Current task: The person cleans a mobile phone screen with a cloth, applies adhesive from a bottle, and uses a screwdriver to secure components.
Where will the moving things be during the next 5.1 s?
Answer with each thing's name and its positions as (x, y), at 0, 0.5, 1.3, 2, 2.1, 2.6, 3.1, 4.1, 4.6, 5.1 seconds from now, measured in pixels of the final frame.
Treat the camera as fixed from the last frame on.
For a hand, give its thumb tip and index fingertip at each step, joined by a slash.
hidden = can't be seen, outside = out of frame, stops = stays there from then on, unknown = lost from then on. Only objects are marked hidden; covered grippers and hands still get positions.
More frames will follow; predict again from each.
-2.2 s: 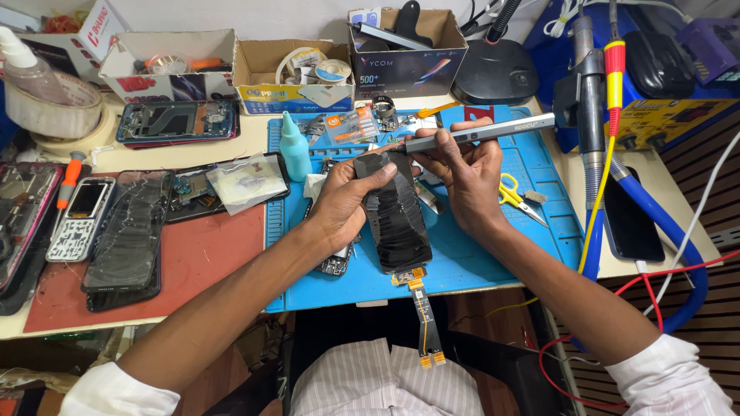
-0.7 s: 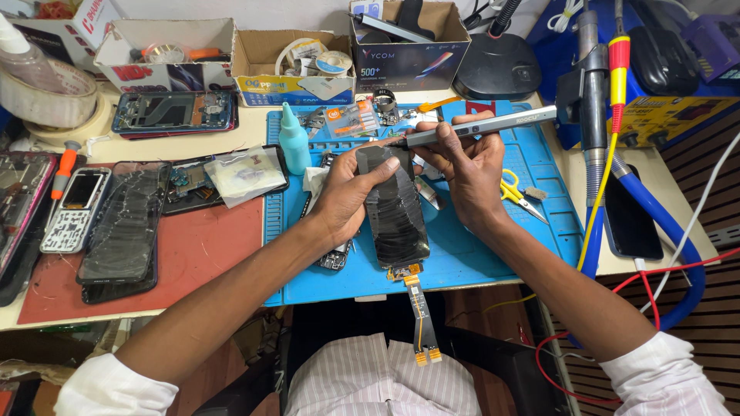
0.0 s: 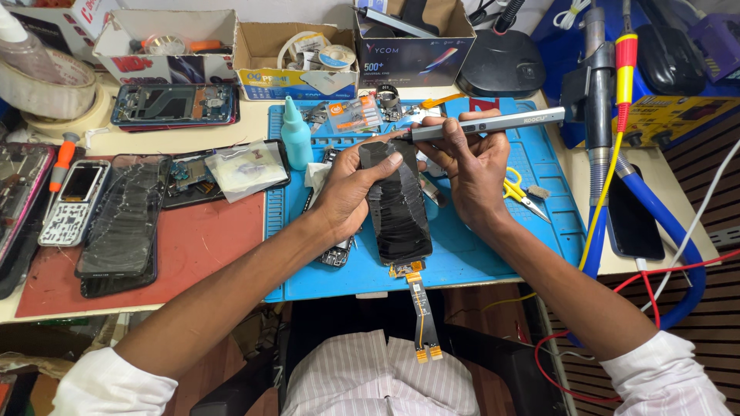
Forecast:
cracked phone screen with flex cable: (395, 202) (396, 203) (396, 203) (396, 204) (397, 205) (395, 196) (393, 180) (381, 172) stops
left hand: (397, 157)/(408, 136) (399, 158)/(409, 135) (398, 159)/(410, 133) (397, 160)/(406, 136) (397, 161)/(408, 139) (397, 151)/(404, 149) (395, 159)/(391, 141) (388, 152)/(379, 133) (390, 160)/(379, 136) (394, 165)/(378, 139)
right hand: (453, 122)/(458, 118) (452, 123)/(460, 120) (451, 124)/(460, 120) (447, 127)/(451, 122) (445, 127)/(449, 121) (460, 117)/(462, 114) (467, 117)/(472, 116) (463, 120)/(469, 115) (460, 122)/(466, 116) (457, 123)/(464, 118)

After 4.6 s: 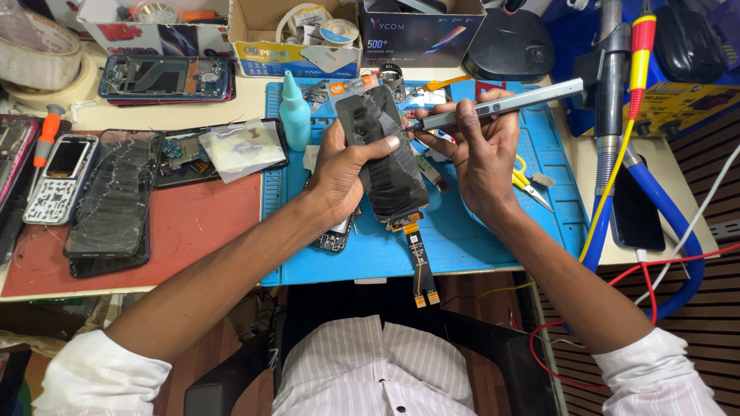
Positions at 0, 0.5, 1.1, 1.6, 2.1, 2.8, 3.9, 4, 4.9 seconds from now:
cracked phone screen with flex cable: (383, 155) (386, 154) (386, 154) (385, 154) (383, 151) (380, 148) (379, 148) (379, 149) (378, 139)
silver electric screwdriver: (501, 105) (499, 107) (498, 108) (499, 108) (499, 109) (497, 110) (492, 111) (491, 111) (449, 149)
right hand: (468, 103)/(474, 97) (465, 104)/(472, 99) (463, 107)/(470, 104) (463, 107)/(471, 105) (461, 110)/(470, 106) (461, 110)/(472, 103) (457, 113)/(466, 105) (458, 113)/(466, 106) (441, 172)/(465, 160)

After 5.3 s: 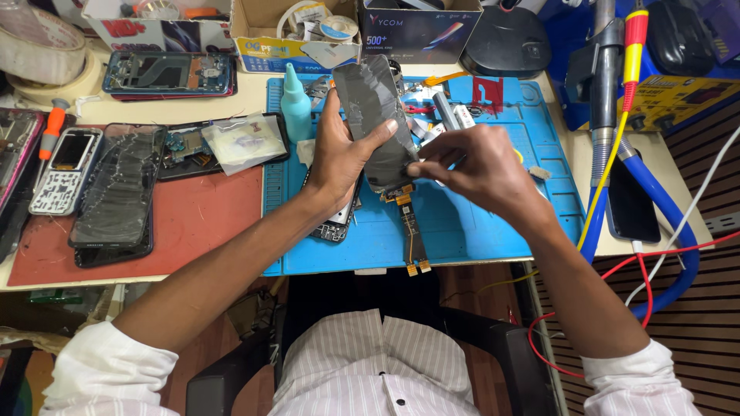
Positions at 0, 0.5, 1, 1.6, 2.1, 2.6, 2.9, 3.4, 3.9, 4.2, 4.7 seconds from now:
cracked phone screen with flex cable: (377, 125) (375, 122) (367, 113) (372, 113) (401, 104) (437, 115) (434, 124) (436, 120) (446, 108) (463, 107) (460, 107)
left hand: (394, 128)/(370, 91) (394, 124)/(367, 95) (381, 113)/(352, 79) (383, 111)/(360, 80) (397, 126)/(375, 83) (395, 126)/(400, 116) (395, 121)/(395, 124) (397, 122)/(398, 133) (388, 120)/(405, 116) (399, 130)/(406, 116) (406, 127)/(403, 130)
right hand: (415, 169)/(424, 161) (412, 162)/(414, 158) (404, 158)/(405, 161) (406, 131)/(406, 156) (425, 123)/(419, 126) (418, 139)/(422, 126) (412, 148)/(419, 126) (416, 146)/(421, 123) (429, 132)/(431, 118) (444, 123)/(446, 105) (439, 130)/(440, 113)

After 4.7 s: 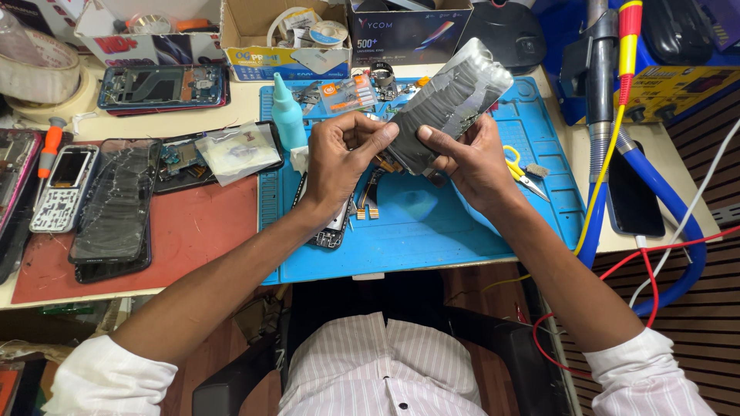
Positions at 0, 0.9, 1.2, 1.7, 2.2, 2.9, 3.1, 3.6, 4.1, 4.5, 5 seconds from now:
cracked phone screen with flex cable: (447, 107) (410, 143) (409, 141) (408, 142) (408, 141) (400, 152) (399, 156) (402, 158) (405, 171) (403, 172) (399, 173)
left hand: (393, 130)/(391, 133) (394, 124)/(395, 128) (388, 123)/(400, 124) (390, 124)/(392, 122) (388, 125)/(395, 120) (390, 123)/(395, 127) (383, 127)/(396, 126) (383, 135)/(402, 120) (395, 146)/(405, 133) (394, 147)/(403, 134) (400, 131)/(405, 139)
right hand: (426, 131)/(428, 114) (394, 184)/(403, 147) (396, 178)/(403, 141) (395, 176)/(402, 142) (396, 176)/(403, 142) (394, 190)/(397, 159) (392, 194)/(398, 167) (421, 140)/(429, 133) (436, 119)/(426, 123) stops

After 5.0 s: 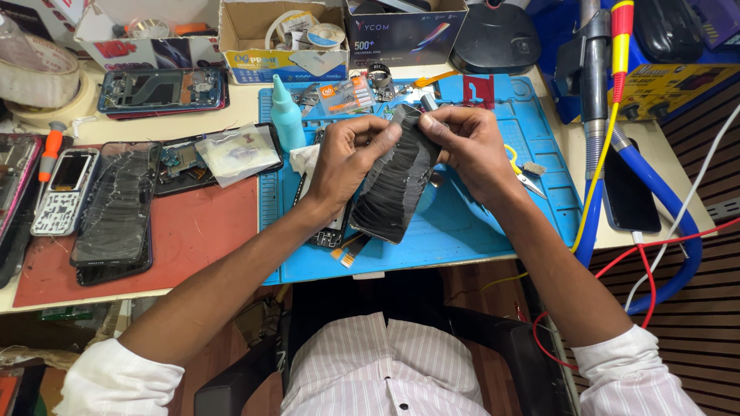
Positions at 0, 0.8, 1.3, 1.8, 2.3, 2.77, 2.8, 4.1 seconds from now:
cracked phone screen with flex cable: (397, 174) (418, 154) (416, 143) (419, 146) (418, 147) (396, 170) (396, 170) (320, 142)
left hand: (397, 132)/(403, 140) (414, 155)/(423, 128) (409, 147)/(408, 124) (411, 148)/(411, 122) (408, 149)/(407, 121) (415, 138)/(407, 132) (413, 139)/(405, 134) (316, 138)/(338, 117)
right hand: (430, 122)/(419, 128) (461, 91)/(443, 103) (467, 87)/(445, 101) (453, 100)/(441, 99) (459, 102)/(442, 102) (423, 126)/(416, 125) (422, 128)/(416, 125) (385, 187)/(320, 175)

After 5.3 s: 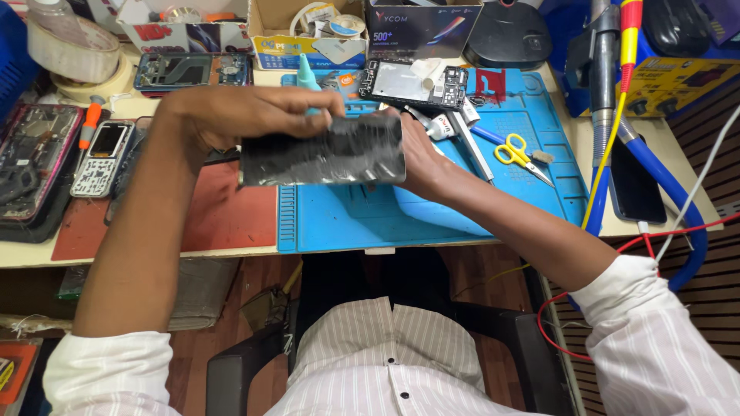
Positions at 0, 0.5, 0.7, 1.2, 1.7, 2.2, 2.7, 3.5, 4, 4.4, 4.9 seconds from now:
cracked phone screen with flex cable: (324, 150) (344, 191) (351, 189) (360, 188) (368, 179) (378, 172) (384, 172) stops
teal squeeze bottle: (306, 79) (306, 79) (306, 79) (266, 115) (316, 76) (397, 104) (410, 111) (451, 128) (473, 129) (446, 131) (475, 115)
black opened phone frame: (414, 84) (403, 79) (393, 72) stops
left hand: (330, 123)/(339, 138) (350, 188)/(361, 170) (360, 187)/(349, 165) (342, 203)/(340, 167) (340, 210)/(347, 157) (358, 172)/(364, 145) (353, 145)/(364, 135) (351, 143)/(358, 136) (351, 143)/(357, 137) (356, 137)/(360, 137) (356, 130)/(360, 133)
right hand: (365, 175)/(357, 139) (376, 122)/(396, 103) (334, 109)/(337, 72) (289, 116)/(273, 92) (323, 108)/(313, 72) (401, 121)/(386, 89) (417, 130)/(404, 93) (447, 144)/(431, 117) (469, 147)/(454, 118) (438, 151)/(426, 119) (467, 132)/(456, 98)

